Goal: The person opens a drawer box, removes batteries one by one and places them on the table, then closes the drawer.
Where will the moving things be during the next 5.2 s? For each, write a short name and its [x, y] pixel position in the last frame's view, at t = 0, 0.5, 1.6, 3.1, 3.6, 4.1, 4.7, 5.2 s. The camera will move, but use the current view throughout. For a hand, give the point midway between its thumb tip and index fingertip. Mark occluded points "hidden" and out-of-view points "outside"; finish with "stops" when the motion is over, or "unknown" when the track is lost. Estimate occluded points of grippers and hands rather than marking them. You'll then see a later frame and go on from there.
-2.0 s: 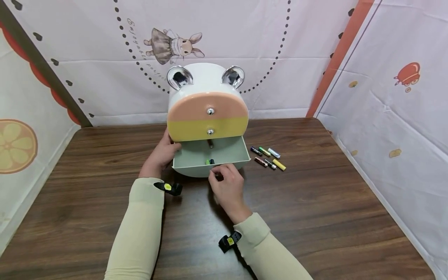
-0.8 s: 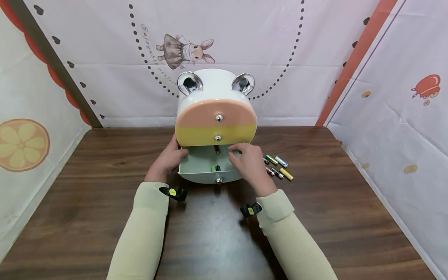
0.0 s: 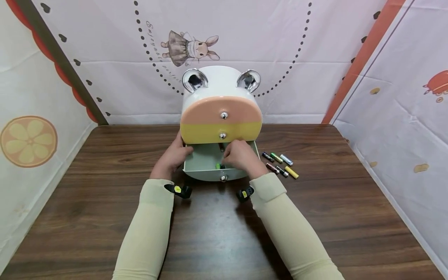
dark blue battery: hidden hidden hidden [233, 158] [240, 159] [248, 163] [261, 165] [267, 168]
right hand: [220, 163] [222, 165] [228, 158] [234, 161] [241, 162] [249, 165] [260, 167] [266, 169]

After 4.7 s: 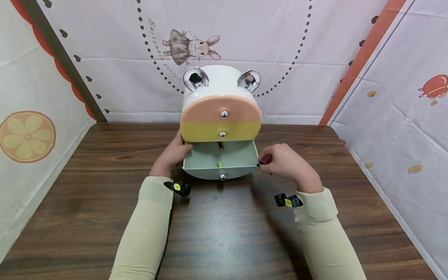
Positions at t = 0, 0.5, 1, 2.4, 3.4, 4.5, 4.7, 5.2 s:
dark blue battery: [260, 164] [266, 167] [269, 172] [271, 177] [273, 180] stops
right hand: [259, 166] [264, 168] [267, 173] [268, 176] [266, 166] [243, 151] [239, 150] [231, 152]

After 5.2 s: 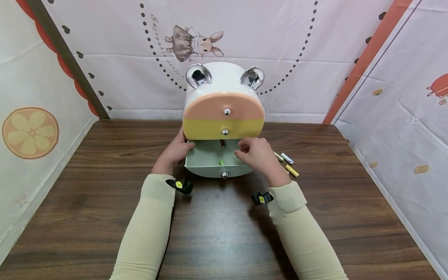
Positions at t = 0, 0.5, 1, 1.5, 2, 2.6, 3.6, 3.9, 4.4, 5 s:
bright green battery: [221, 163] [221, 163] [221, 163] [221, 163] [221, 162] [225, 160] [233, 157] [237, 155] [240, 152] [242, 151]
left hand: [189, 131] [189, 131] [189, 131] [189, 131] [188, 131] [189, 132] [189, 138] [189, 136] [184, 139] [184, 139]
right hand: [234, 150] [225, 154] [224, 160] [222, 162] [221, 161] [227, 158] [232, 159] [235, 158] [238, 155] [240, 153]

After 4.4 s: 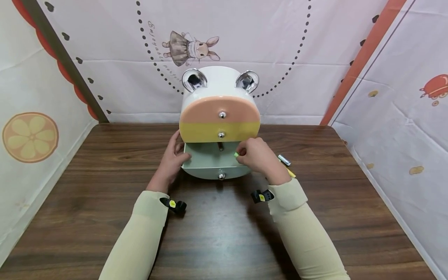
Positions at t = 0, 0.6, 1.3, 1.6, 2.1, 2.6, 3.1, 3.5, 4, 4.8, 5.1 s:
bright green battery: [237, 155] [238, 153] [248, 152] [254, 151] [263, 155] [269, 160] [274, 165] [276, 169] [280, 176] [283, 183] [283, 183]
right hand: [234, 157] [236, 155] [246, 154] [251, 153] [260, 156] [267, 162] [272, 166] [275, 171] [276, 176] stops

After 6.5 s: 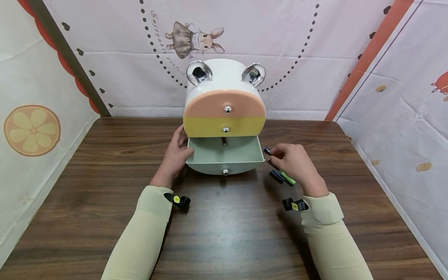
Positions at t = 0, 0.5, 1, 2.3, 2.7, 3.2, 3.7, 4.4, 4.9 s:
right hand: [267, 158] [257, 150] [251, 150] [235, 147] [230, 147] [225, 147] [221, 147] [216, 147] [214, 149]

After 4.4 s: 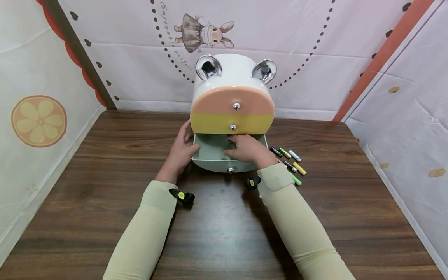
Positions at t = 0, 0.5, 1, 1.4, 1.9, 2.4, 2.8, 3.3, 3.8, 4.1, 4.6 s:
dark red battery: [230, 141] [228, 145] [225, 148] [226, 153] [227, 156] [226, 157] [229, 156] [233, 154] [235, 155] [237, 155] [242, 153]
right hand: [222, 144] [220, 146] [224, 155] [224, 155] [226, 157] [224, 158] [227, 157] [231, 155] [233, 157] [235, 157] [239, 156]

